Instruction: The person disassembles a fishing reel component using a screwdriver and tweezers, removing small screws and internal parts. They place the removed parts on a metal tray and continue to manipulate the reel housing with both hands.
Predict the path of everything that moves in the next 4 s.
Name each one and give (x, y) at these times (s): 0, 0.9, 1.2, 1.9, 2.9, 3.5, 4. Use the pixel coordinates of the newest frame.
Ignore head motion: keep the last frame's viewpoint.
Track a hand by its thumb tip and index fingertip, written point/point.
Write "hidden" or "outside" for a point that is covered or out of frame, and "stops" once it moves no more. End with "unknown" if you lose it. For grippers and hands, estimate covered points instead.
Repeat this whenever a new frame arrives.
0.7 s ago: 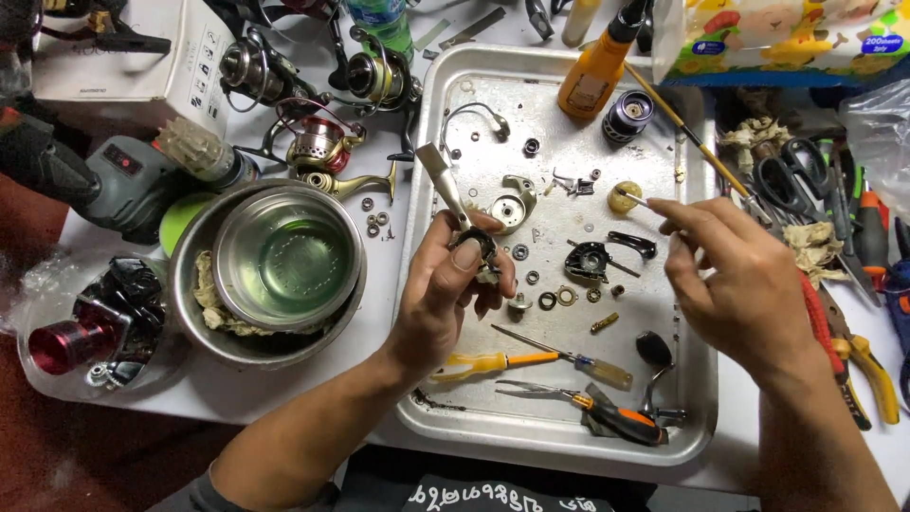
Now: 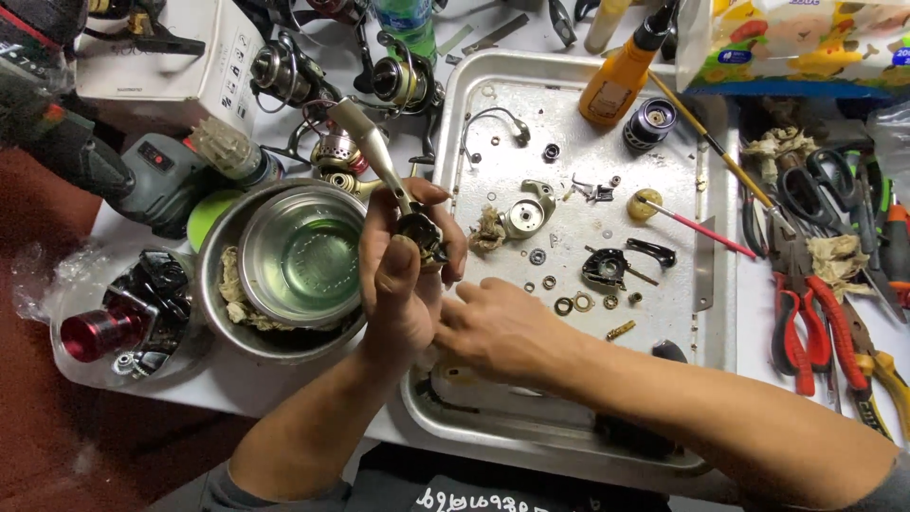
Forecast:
silver fishing reel housing: (404, 210) (495, 221) (500, 223) (501, 227) (521, 250) (528, 252) (537, 254)
metal tweezers: (552, 389) (552, 389) (552, 389) (552, 389) (579, 393) (576, 293) (572, 301)
left hand: (402, 241)/(437, 192) (477, 210)/(526, 232) (483, 219)/(530, 235) (482, 223)/(528, 239) (522, 253)/(521, 274) (533, 269)/(544, 281) (544, 280)/(554, 285)
right hand: (448, 337)/(444, 328) (762, 215)/(765, 202) (705, 245)/(702, 232) (628, 313)/(638, 301) (586, 386)/(590, 379) (589, 308)/(580, 282) (587, 318)/(578, 297)

